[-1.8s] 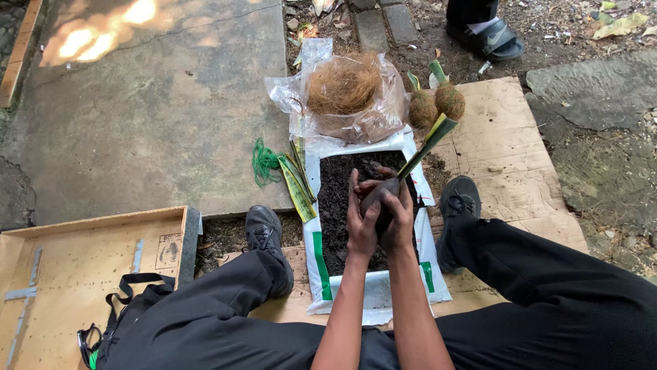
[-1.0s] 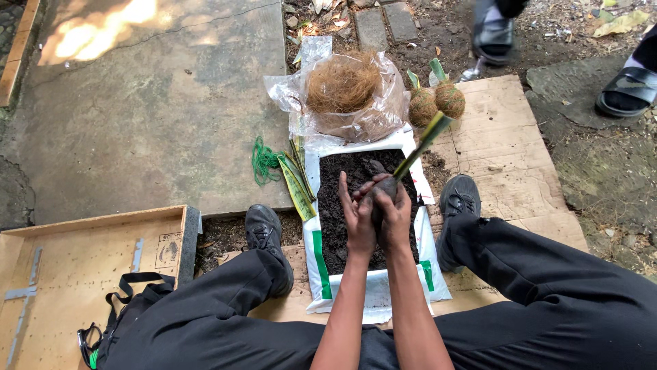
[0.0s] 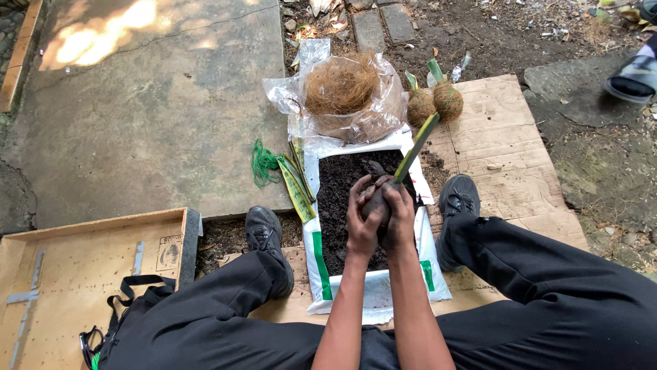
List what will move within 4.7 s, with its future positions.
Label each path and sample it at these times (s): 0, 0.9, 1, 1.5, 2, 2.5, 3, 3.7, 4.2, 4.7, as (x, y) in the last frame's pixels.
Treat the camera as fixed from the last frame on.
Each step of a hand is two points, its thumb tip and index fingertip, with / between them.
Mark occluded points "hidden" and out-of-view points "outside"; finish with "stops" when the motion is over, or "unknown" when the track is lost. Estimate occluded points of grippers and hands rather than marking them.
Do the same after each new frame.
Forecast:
left hand: (381, 208)/(368, 178) (363, 199)/(365, 180) (357, 197)/(370, 182) (363, 201)/(357, 177) (372, 201)/(360, 176) (370, 205)/(361, 176) (354, 201)/(355, 182) (359, 205)/(358, 182) (350, 200)/(355, 181) (374, 207)/(357, 181)
right hand: (386, 188)/(378, 184) (383, 188)/(374, 181) (378, 192)/(376, 179) (375, 192)/(367, 181) (385, 187)/(378, 182) (386, 188)/(376, 183) (374, 194)/(367, 180) (380, 195)/(371, 186) (380, 190)/(365, 186) (385, 187)/(374, 187)

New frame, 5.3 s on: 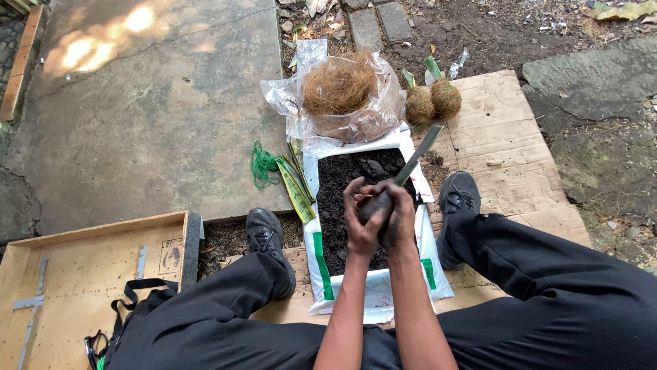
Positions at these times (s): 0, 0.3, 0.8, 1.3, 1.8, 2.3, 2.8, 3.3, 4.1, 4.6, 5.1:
soil ball with snake plant cutting: (378, 206) (377, 208) (376, 208) (380, 209) (371, 211) (372, 211) (377, 209) (375, 207) (371, 206) (361, 206) (372, 204)
left hand: (381, 213)/(363, 180) (363, 203)/(367, 185) (379, 209)/(368, 184) (372, 215)/(370, 182) (350, 200)/(357, 182) (361, 204)/(354, 177) (378, 213)/(364, 178) (366, 206)/(365, 177) (354, 197)/(356, 184) (343, 194)/(355, 185) (364, 197)/(355, 183)
right hand: (390, 185)/(378, 189) (385, 190)/(370, 185) (386, 189)/(373, 190) (392, 187)/(379, 192) (381, 190)/(367, 185) (378, 192)/(366, 188) (393, 184)/(373, 180) (384, 188)/(368, 179) (375, 188)/(375, 182) (359, 196)/(358, 180) (371, 187)/(369, 183)

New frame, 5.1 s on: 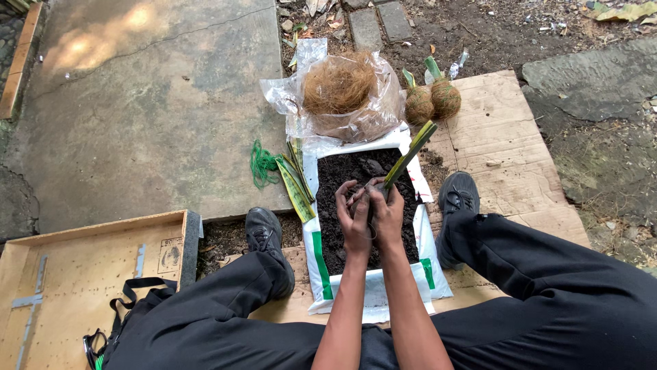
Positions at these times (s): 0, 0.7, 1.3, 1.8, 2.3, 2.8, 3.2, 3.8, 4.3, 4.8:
soil ball with snake plant cutting: (373, 203) (372, 203) (371, 201) (371, 207) (362, 208) (369, 204) (373, 208) (365, 210) (359, 212) (372, 210)
left hand: (366, 197)/(356, 183) (362, 196)/(350, 183) (357, 191)/(360, 184) (361, 195)/(359, 186) (348, 193)/(353, 184) (363, 195)/(351, 181) (362, 198)/(357, 179) (353, 196)/(360, 187) (344, 201)/(345, 182) (359, 203)/(354, 180)
right hand: (372, 187)/(370, 183) (377, 186)/(373, 183) (370, 186)/(366, 181) (371, 189)/(368, 188) (360, 198)/(356, 179) (369, 188)/(361, 183) (375, 192)/(369, 189) (371, 192)/(363, 191) (361, 194)/(358, 191) (379, 190)/(374, 188)

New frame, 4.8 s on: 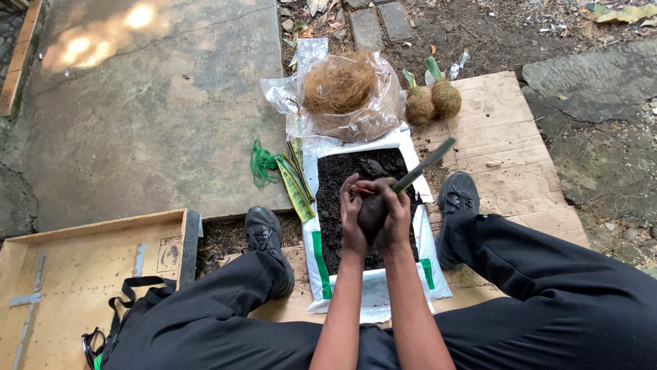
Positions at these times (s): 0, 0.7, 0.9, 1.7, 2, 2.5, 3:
left hand: (360, 203)/(355, 180) (352, 201)/(346, 178) (358, 202)/(333, 177) (366, 203)/(337, 177) (353, 200)/(353, 181) (375, 204)/(360, 179) (374, 203)/(368, 179)
right hand: (380, 190)/(374, 188) (386, 187)/(378, 191) (384, 186)/(377, 200) (382, 188)/(378, 201) (376, 195)/(364, 198) (389, 184)/(382, 193) (395, 189)/(383, 194)

